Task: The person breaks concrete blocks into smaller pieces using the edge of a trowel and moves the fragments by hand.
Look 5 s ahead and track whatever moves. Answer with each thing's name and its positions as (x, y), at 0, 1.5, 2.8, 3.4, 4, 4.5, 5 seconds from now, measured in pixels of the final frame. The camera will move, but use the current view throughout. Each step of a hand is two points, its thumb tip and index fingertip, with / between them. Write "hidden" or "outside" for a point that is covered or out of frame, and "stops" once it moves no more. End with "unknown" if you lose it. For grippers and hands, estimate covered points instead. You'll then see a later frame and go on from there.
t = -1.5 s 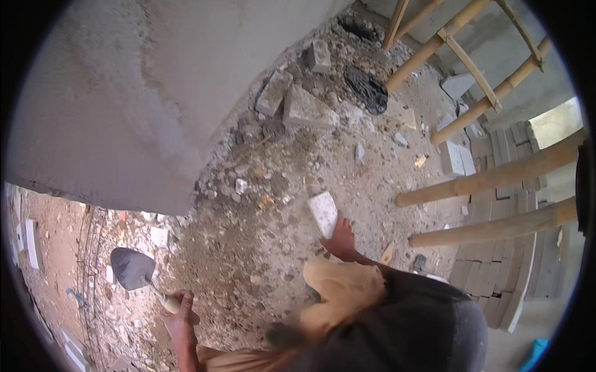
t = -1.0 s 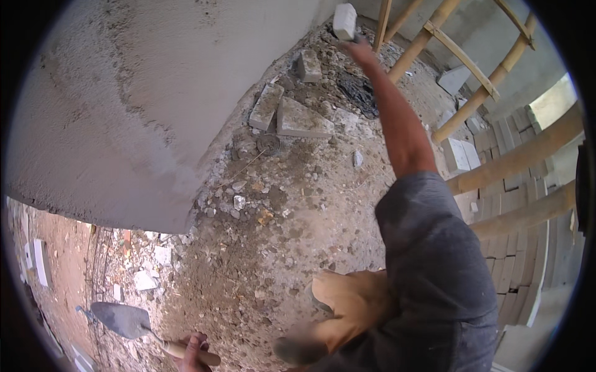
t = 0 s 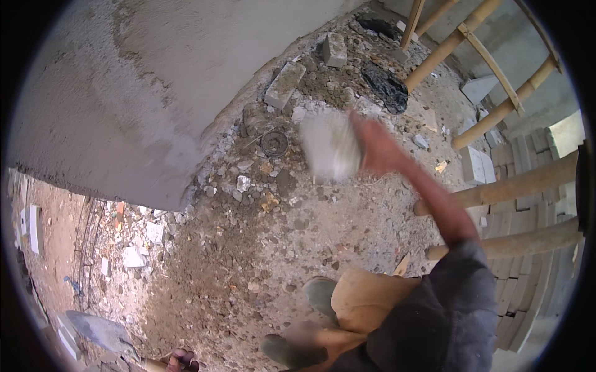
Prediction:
steel trowel with wooden handle: (121, 344) (129, 342) (347, 112) (283, 137) (217, 251) (239, 207) (330, 151)
left hand: (173, 360)/(176, 356) (167, 358)/(176, 359) (170, 350)/(152, 348) (172, 348)/(157, 345) (134, 327)/(125, 326) (122, 327)/(117, 327) (127, 346)/(125, 346)
right hand: (352, 158)/(350, 115) (408, 37)/(405, 36) (360, 122)/(359, 105) (313, 148)/(301, 129) (268, 240)/(252, 224) (271, 222)/(262, 201) (338, 178)/(336, 159)

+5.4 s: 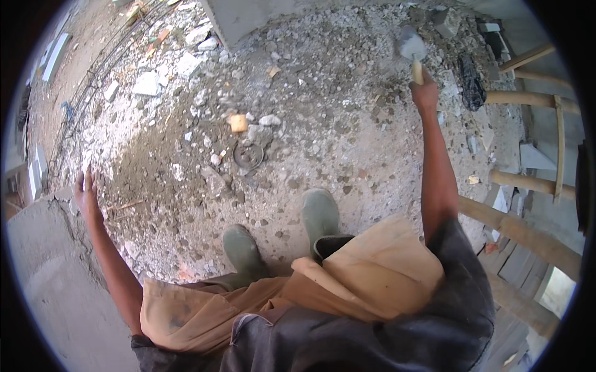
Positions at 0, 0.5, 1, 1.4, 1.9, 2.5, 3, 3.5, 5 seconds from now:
steel trowel with wooden handle: (413, 56) (380, 40) (337, 49) (256, 99) (214, 150) (236, 151) (214, 150) (219, 124) (136, 115)
left hand: (86, 175)/(82, 175) (93, 175)/(90, 172) (92, 163)/(87, 160) (90, 154)/(83, 151) (100, 132)/(92, 128) (109, 127)/(100, 118) (109, 119)/(101, 113) (167, 103)/(165, 89) (224, 209)/(234, 180)
right hand: (403, 82)/(413, 67) (374, 77)/(382, 61) (344, 89)/(350, 73) (297, 123)/(293, 105) (259, 163)/(251, 140) (286, 174)/(273, 146) (256, 165)/(243, 141) (255, 143)/(240, 115) (174, 126)/(166, 109)

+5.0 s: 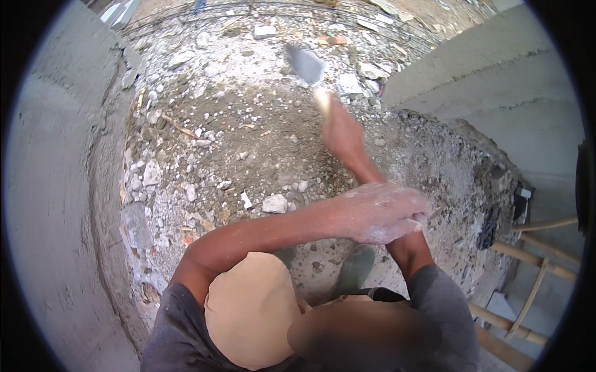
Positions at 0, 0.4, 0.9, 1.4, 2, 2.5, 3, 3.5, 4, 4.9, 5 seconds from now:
steel trowel with wooden handle: (312, 78) (344, 83) (392, 146) (398, 191) (461, 190) (376, 189) (374, 215) (450, 196) (489, 229) (485, 196) (491, 199)
left hand: (417, 228)/(423, 214) (408, 221)/(414, 207) (324, 60)/(325, 61) (347, 67)/(348, 66) (331, 64)/(338, 58) (307, 51)/(308, 49) (325, 68)/(316, 57) (314, 77)/(311, 71) (326, 128)/(330, 111) (340, 183)/(358, 168) (342, 181)/(359, 167)
right hand: (335, 121)/(338, 103) (367, 108)/(368, 92) (422, 182)/(419, 163) (410, 232)/(416, 214) (448, 221)/(452, 217) (382, 228)/(395, 212) (371, 244)/(383, 232) (441, 217)/(450, 211) (483, 232)/(483, 233) (484, 212)/(487, 207) (485, 212)/(488, 208)

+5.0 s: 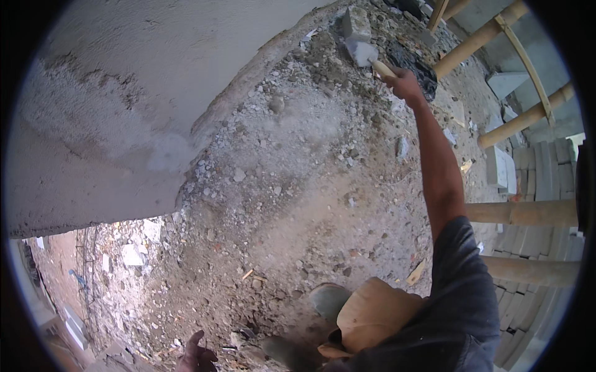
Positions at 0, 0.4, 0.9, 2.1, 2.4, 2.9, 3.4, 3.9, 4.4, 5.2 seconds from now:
steel trowel with wooden handle: (369, 59) (344, 47) (375, 61) (272, 156) (242, 227) (239, 233) (202, 355) outside outside outside
round metal disc: (244, 330) (244, 330) (244, 330) (244, 330) (244, 330) (244, 330) (244, 330) (244, 330) (244, 330) outside
left hand: (206, 359)/(203, 332) (207, 354)/(203, 330) (217, 355)/(212, 334) outside outside outside outside outside outside outside
right hand: (382, 79)/(379, 68) (353, 69)/(354, 56) (375, 87)/(375, 69) (311, 186)/(304, 164) (283, 240)/(260, 225) (277, 256)/(271, 242) (234, 360)/(223, 351) outside/(247, 367) outside/(240, 368) (262, 362)/(255, 356)

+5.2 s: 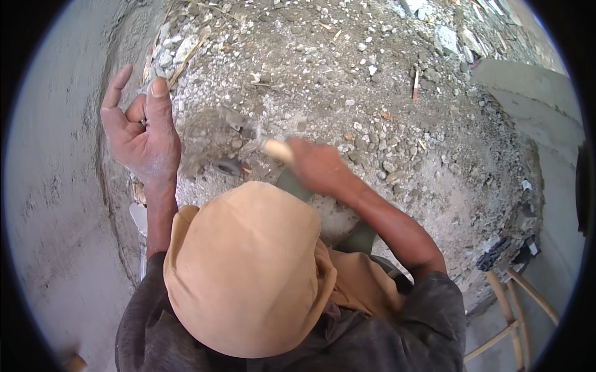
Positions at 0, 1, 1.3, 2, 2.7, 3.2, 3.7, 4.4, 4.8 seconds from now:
steel trowel with wooden handle: (256, 136) (389, 54) (462, 82) (472, 88) (479, 156) (478, 172) (479, 165) (479, 151) (463, 139)
left hand: (159, 81)/(129, 71) (235, 84)/(230, 73) (244, 89)/(240, 79) (260, 93)/(255, 77) (297, 98)/(293, 84) (434, 64)/(428, 50) (432, 104)/(433, 102) (400, 93)/(380, 97) (396, 101)/(392, 113)
right hand: (294, 156)/(297, 143) (412, 101)/(419, 81) (443, 107)/(458, 99) (449, 120)/(461, 118) (473, 188)/(474, 178) (474, 206)/(481, 190) (467, 195)/(471, 187) (473, 169)/(479, 163) (462, 167)/(465, 155)

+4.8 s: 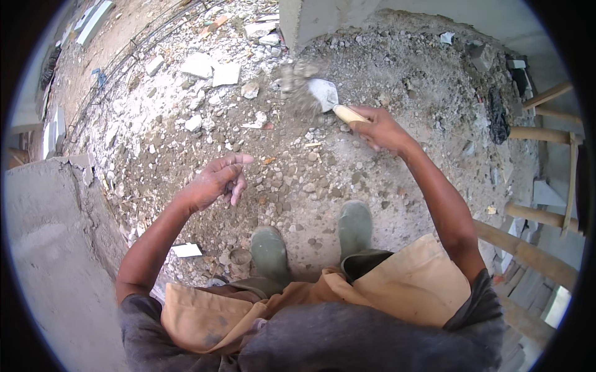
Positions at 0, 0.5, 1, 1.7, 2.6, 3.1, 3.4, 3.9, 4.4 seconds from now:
steel trowel with wooden handle: (332, 102) (282, 104) (256, 59) (267, 69) (197, 226) (171, 205) (157, 191) (169, 186) (248, 52)
left hand: (238, 164)/(249, 170) (254, 178)/(260, 192) (291, 194)/(285, 207) (316, 252)/(316, 248) (304, 284)/(309, 277) (307, 288)/(311, 281) (312, 286)/(316, 278) (304, 286)/(310, 279) (308, 280)/(311, 275)
right hand: (355, 122)/(352, 108) (318, 136)/(316, 114) (278, 86)/(279, 65) (267, 103)/(278, 79) (228, 236)/(221, 224) (222, 251)/(207, 239) (181, 213)/(175, 194) (208, 192)/(205, 178) (266, 85)/(277, 71)

